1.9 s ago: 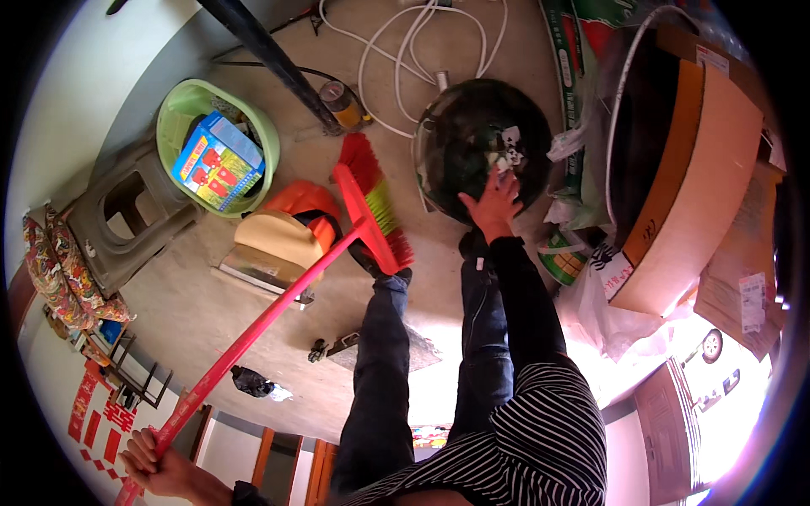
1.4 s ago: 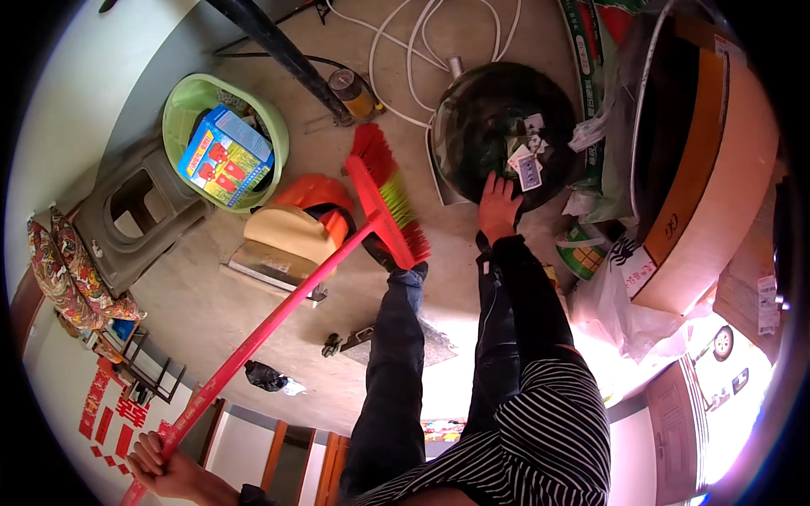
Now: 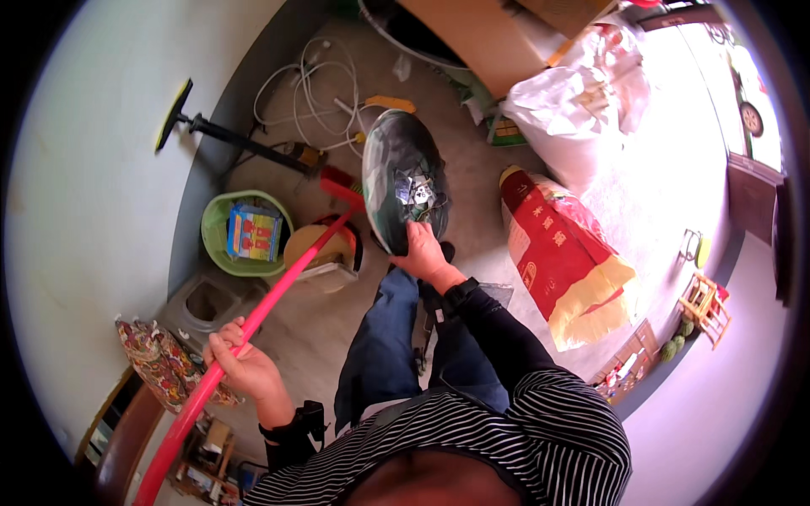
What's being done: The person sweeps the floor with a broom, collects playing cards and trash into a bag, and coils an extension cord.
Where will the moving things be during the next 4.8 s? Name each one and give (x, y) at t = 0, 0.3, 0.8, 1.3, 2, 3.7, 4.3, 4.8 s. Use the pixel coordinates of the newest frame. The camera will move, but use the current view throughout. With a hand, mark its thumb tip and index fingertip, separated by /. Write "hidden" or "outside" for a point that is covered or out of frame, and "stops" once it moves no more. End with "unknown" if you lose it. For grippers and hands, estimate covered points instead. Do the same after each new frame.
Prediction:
red broom: (281, 286) (284, 281) (285, 249) (330, 206) (433, 164) (646, 223) stops
camouflage hat with net: (405, 181) (441, 200) (482, 237) (687, 341) (565, 426) (440, 477) (439, 487) (419, 504)
bunch of playing cards: (416, 194) (463, 221) (519, 275) (683, 375) (564, 468) outside outside outside
left hand: (212, 337)/(228, 344) (237, 339)/(248, 343) (237, 296)/(250, 294) (273, 183)/(276, 190) (574, 328)/(559, 329) (519, 397)/(520, 379) (450, 476)/(452, 471) (435, 498)/(438, 493)
right hand: (399, 256)/(408, 222) (423, 275)/(433, 245) (472, 310)/(487, 290) (630, 380)/(653, 376) (524, 425)/(538, 434) (417, 465)/(425, 478) (408, 496)/(410, 499) (371, 505)/(368, 501)

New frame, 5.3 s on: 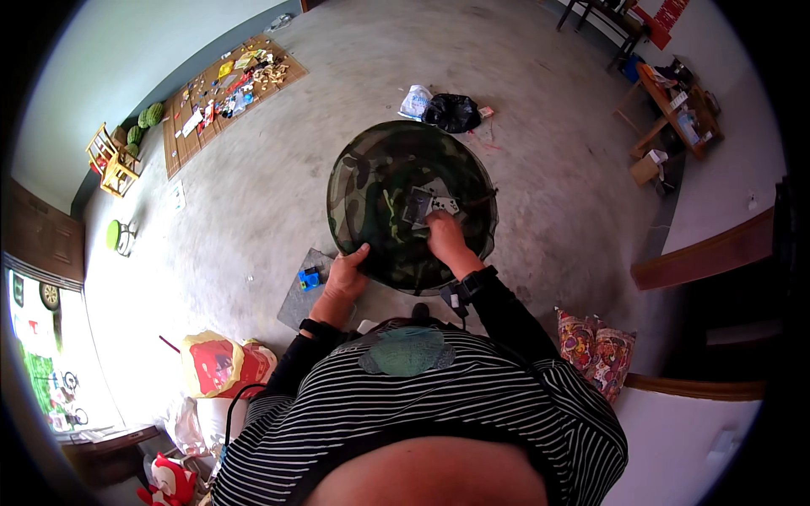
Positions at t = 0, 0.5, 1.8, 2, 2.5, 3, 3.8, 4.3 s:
camouflage hat with net: (411, 206) (440, 211) (403, 188) (409, 170) (401, 98) (383, 89) (384, 95) (398, 92)
bunch of playing cards: (437, 207) hidden (519, 217) (506, 186) (494, 131) (463, 113) (432, 125) (421, 90)
black plastic bag: (452, 113) (452, 113) (452, 113) (452, 113) (452, 113) (452, 113) (452, 113) (432, 113)
left hand: (366, 246)/(369, 229) (397, 248)/(401, 235) (383, 191)/(384, 187) (389, 160)/(391, 160) (385, 89)/(382, 89) (356, 80)/(357, 81) (385, 95)/(384, 93) (416, 102)/(414, 101)
right hand: (432, 227)/(426, 221) (438, 226)/(449, 215) (511, 229)/(517, 216) (503, 188)/(504, 183) (493, 130)/(493, 127) (465, 112)/(464, 112) (431, 124)/(431, 126) (424, 89)/(421, 91)

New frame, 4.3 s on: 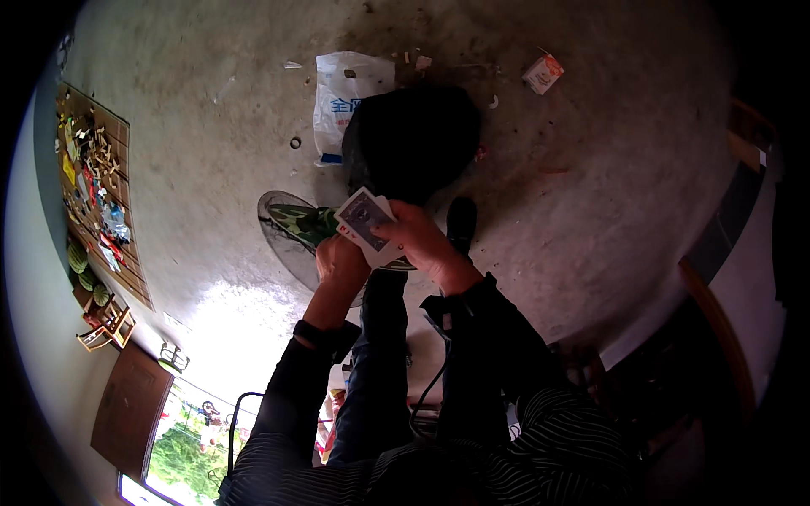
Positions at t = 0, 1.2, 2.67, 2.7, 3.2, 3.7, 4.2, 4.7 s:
camouflage hat with net: (306, 230) (374, 310) (349, 298) (350, 297) (377, 288) (376, 283) (386, 278) (377, 277)
black plastic bag: (413, 142) (405, 208) (341, 210) (342, 209) (384, 179) (383, 174) (379, 174) (370, 177)
white plastic bag with blue print: (347, 99) (347, 99) (540, 81) (544, 82) (532, 76) (529, 107) (514, 78) (513, 102)
left hand: (372, 246)/(364, 238) (374, 324)/(365, 324) (293, 333)/(293, 337) (293, 333)/(293, 335) (318, 322)/(315, 321) (318, 317)/(319, 321) (329, 309)/(328, 315) (323, 309)/(324, 312)
right hand: (379, 226)/(370, 217) (415, 230)/(415, 222) (550, 109)/(552, 105) (555, 106)/(558, 106) (527, 72)/(554, 86) (522, 119)/(519, 102) (498, 88)/(496, 88) (514, 106)/(507, 95)

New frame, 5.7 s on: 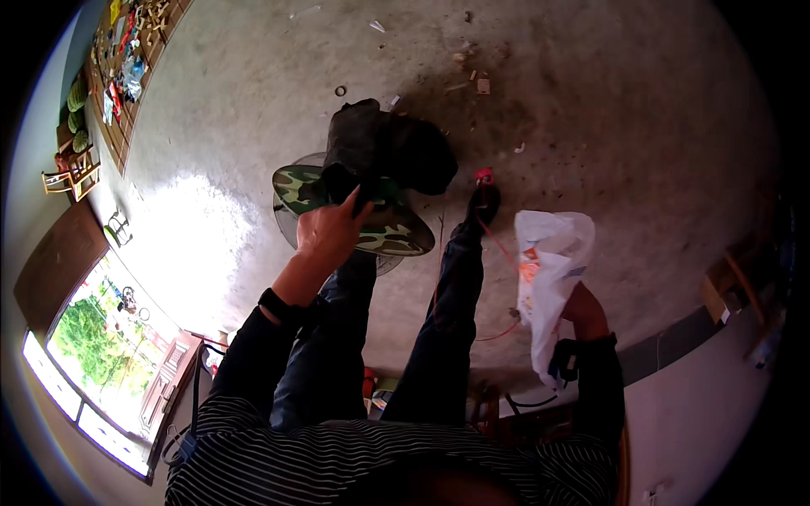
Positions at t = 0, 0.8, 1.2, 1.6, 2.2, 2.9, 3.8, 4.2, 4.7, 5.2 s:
camouflage hat with net: (357, 215) (342, 246) (368, 274) (368, 287) (378, 269) (375, 267) (378, 275) (373, 266) (373, 256) (390, 246)
black plastic bag: (386, 149) (378, 165) (404, 165) (442, 190) (422, 186) (425, 174) (435, 173) (425, 160) (451, 180) (463, 172)
white plastic bag with blue print: (552, 272) (426, 235) (416, 159) hidden hidden hidden hidden hidden hidden hidden
thin red strip: (501, 333) hidden hidden hidden hidden (498, 117) hidden hidden hidden hidden
left hand: (373, 207)/(364, 184) (361, 262)/(362, 234) (368, 283)/(365, 275) (353, 290)/(357, 267) (365, 264)/(360, 251) (342, 284)/(341, 260) (345, 300)/(351, 271) (324, 275)/(322, 244) (332, 259)/(333, 227) (367, 243)/(365, 225)
right hand: (540, 305)/(534, 269) (420, 206)/(418, 205) (408, 177)/(425, 151) (462, 176)/(472, 164) (496, 184)/(504, 176) (501, 151)/(503, 140) (425, 200)/(426, 193) (465, 193)/(467, 186) (519, 185)/(524, 171) (538, 205)/(544, 189)

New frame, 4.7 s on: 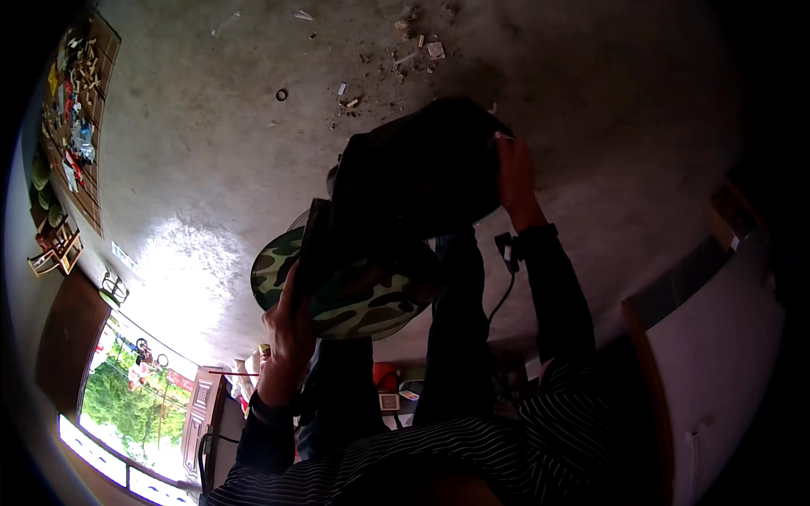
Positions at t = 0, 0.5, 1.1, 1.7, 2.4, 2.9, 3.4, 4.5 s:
camouflage hat with net: (348, 281) (366, 262) (380, 262) (362, 273) (355, 269) (355, 270) (345, 274) (347, 282)
black plastic bag: (418, 171) (431, 157) (436, 163) (432, 162) (423, 163) (424, 165) (415, 167) (430, 189)
left hand: (305, 295)/(294, 261) (340, 264)/(333, 245) (359, 267)/(356, 248) (329, 291)/(329, 270) (331, 296)/(329, 276) (339, 300)/(338, 278) (334, 306)/(334, 281) (326, 299)/(322, 270)
right hand: (499, 155)/(501, 139) (525, 172)/(528, 154) (477, 213)/(478, 206) (455, 183)/(456, 182) (496, 148)/(486, 132) (426, 211)/(419, 202) (459, 207)/(450, 204) (543, 228)/(542, 221)

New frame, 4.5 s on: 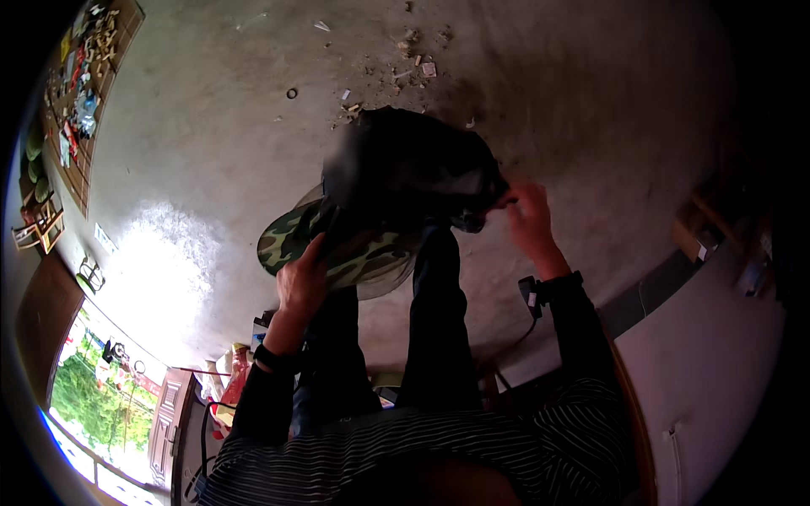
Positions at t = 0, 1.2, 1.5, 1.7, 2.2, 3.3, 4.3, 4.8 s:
camouflage hat with net: (339, 247) (255, 316) (234, 283) (225, 280) (191, 270) (719, 368) (444, 385) (449, 373)
black plastic bag: (415, 167) (452, 193) (230, 200) (201, 211) hidden hidden hidden (206, 255)
thin red strip: (504, 201) (563, 301) (266, 293) hidden hidden hidden hidden hidden
left hand: (318, 261)/(317, 234) (185, 270)/(187, 249) (175, 289)/(172, 287) (169, 327)/(167, 328) (92, 235)/(94, 239) (723, 369)/(727, 368) (675, 309)/(672, 302) (614, 385)/(613, 377)
right hand: (508, 204)/(507, 199) (614, 332)/(624, 317) (338, 325)/(331, 313) (281, 314)/(279, 298) (547, 291)/(545, 284) (679, 396)/(688, 381) (454, 383)/(444, 377) (418, 392)/(420, 383)

